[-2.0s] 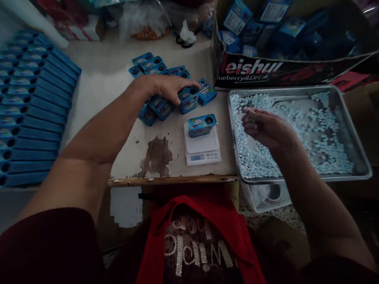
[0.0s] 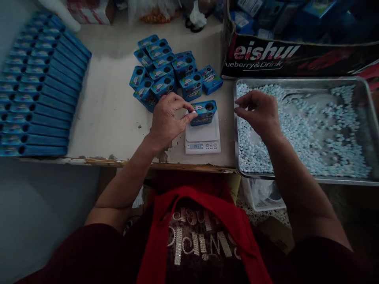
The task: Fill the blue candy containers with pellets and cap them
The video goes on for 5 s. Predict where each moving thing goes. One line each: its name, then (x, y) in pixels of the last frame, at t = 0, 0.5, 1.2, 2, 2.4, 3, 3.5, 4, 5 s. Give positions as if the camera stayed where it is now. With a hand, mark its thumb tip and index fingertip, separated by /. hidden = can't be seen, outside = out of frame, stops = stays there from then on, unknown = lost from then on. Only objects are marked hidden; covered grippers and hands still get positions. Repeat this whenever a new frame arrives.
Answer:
left hand: (195, 115)/(193, 112) (207, 100)/(203, 94) (165, 118)/(164, 115) (154, 127)/(153, 122) (156, 127)/(156, 121) (154, 128)/(153, 122) (154, 129)/(151, 122) (154, 130)/(154, 123) (157, 129)/(157, 123)
right hand: (233, 109)/(236, 105) (228, 107)/(226, 100) (246, 137)/(250, 136) (207, 115)/(207, 106) (209, 100)/(216, 98) (208, 108)/(213, 103) (208, 110)/(209, 103) (211, 107)/(208, 106) (211, 102)/(210, 98)

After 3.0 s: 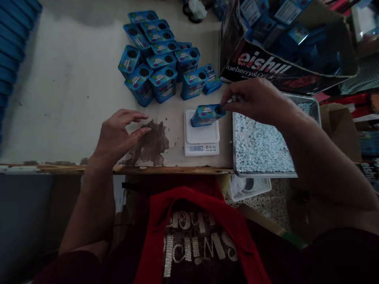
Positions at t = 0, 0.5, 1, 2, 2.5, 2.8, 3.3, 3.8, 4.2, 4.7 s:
blue candy container: (207, 115) (207, 115) (207, 115) (207, 115) (207, 115) (207, 115) (207, 115) (207, 115) (207, 115) (196, 108)
left hand: (151, 127)/(148, 119) (152, 128)/(145, 118) (150, 129)/(148, 121) (155, 128)/(153, 120) (155, 129)/(152, 121) (158, 130)/(154, 122) (168, 130)/(164, 122) (152, 143)/(149, 134) (169, 132)/(167, 119) (189, 112)/(198, 99)
right hand: (217, 111)/(222, 106) (216, 113)/(219, 106) (219, 110)/(216, 108) (222, 106)/(223, 101) (216, 106)/(215, 103) (219, 105)/(219, 103) (234, 139)/(231, 136) (224, 140)/(222, 138) (228, 110)/(220, 106) (234, 105)/(231, 106)

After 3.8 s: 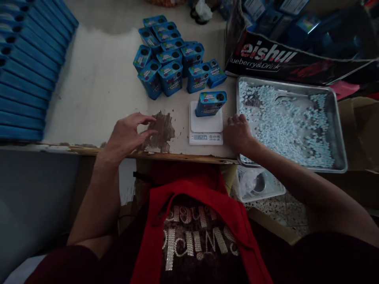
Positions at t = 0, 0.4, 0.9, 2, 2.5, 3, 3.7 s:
blue candy container: (210, 103) (210, 103) (200, 97) outside outside hidden hidden
blue candy container: (171, 78) (171, 78) (171, 78) (171, 78) (197, 94) (216, 107) (216, 107)
left hand: (160, 129)/(157, 122) (175, 119)/(174, 108) (194, 101)/(202, 88) outside outside (91, 52)/(93, 31) (173, 112)/(170, 100)
right hand: (229, 131)/(227, 131) (230, 97)/(223, 94) (237, 93)/(235, 96) (185, 76)/(182, 77) (203, 89)/(206, 98) (242, 106)/(241, 107) (241, 147)/(239, 142)

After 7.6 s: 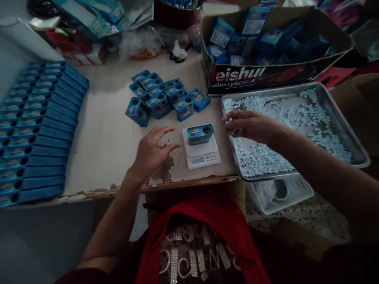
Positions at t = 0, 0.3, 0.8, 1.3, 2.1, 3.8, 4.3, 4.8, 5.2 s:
left hand: (179, 145)/(176, 130) (137, 149)/(131, 139) (131, 149)/(123, 138) (135, 150)/(125, 137) (146, 148)/(138, 136) (167, 146)/(163, 138) (174, 149)/(170, 139) (161, 151)/(159, 140) (168, 154)/(167, 143)
right hand: (218, 127)/(224, 123) (209, 133)/(213, 125) (213, 121)/(211, 120) (204, 133)/(205, 127) (214, 118)/(222, 117) (249, 125)/(256, 126) (216, 133)/(218, 131) (200, 133)/(203, 130) (233, 139)/(231, 127)

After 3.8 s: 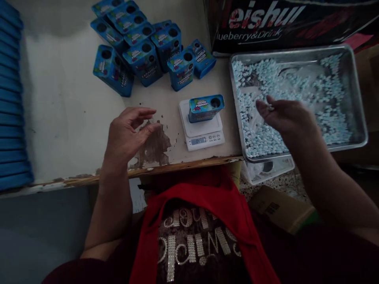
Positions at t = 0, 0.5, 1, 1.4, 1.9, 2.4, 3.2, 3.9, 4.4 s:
left hand: (162, 123)/(156, 112) (172, 127)/(164, 114) (154, 130)/(150, 116) (164, 133)/(161, 119) (176, 133)/(171, 120) (182, 127)/(178, 112) (170, 128)/(165, 115) (163, 133)/(161, 120) (210, 115)/(217, 96)
right hand: (264, 97)/(271, 99) (227, 106)/(230, 104) (208, 106)/(213, 101) (240, 116)/(239, 100) (265, 111)/(270, 109) (244, 105)/(244, 103) (221, 92)/(222, 86) (208, 94)/(220, 97) (221, 52)/(221, 56)

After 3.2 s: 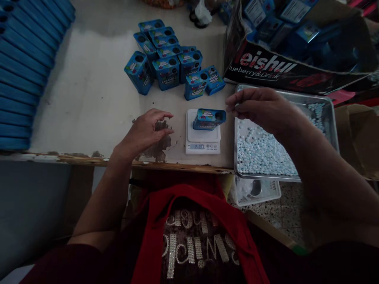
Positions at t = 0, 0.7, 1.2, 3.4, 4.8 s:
blue candy container: (208, 119) (208, 119) (214, 120) (11, 141) (11, 144)
left hand: (176, 129)/(173, 117) (168, 132)/(168, 121) (212, 126)/(221, 112) (26, 135)/outside (131, 133)/(130, 131)
right hand: (226, 109)/(227, 105) (216, 108)/(224, 112) (231, 80)/(231, 83) unknown

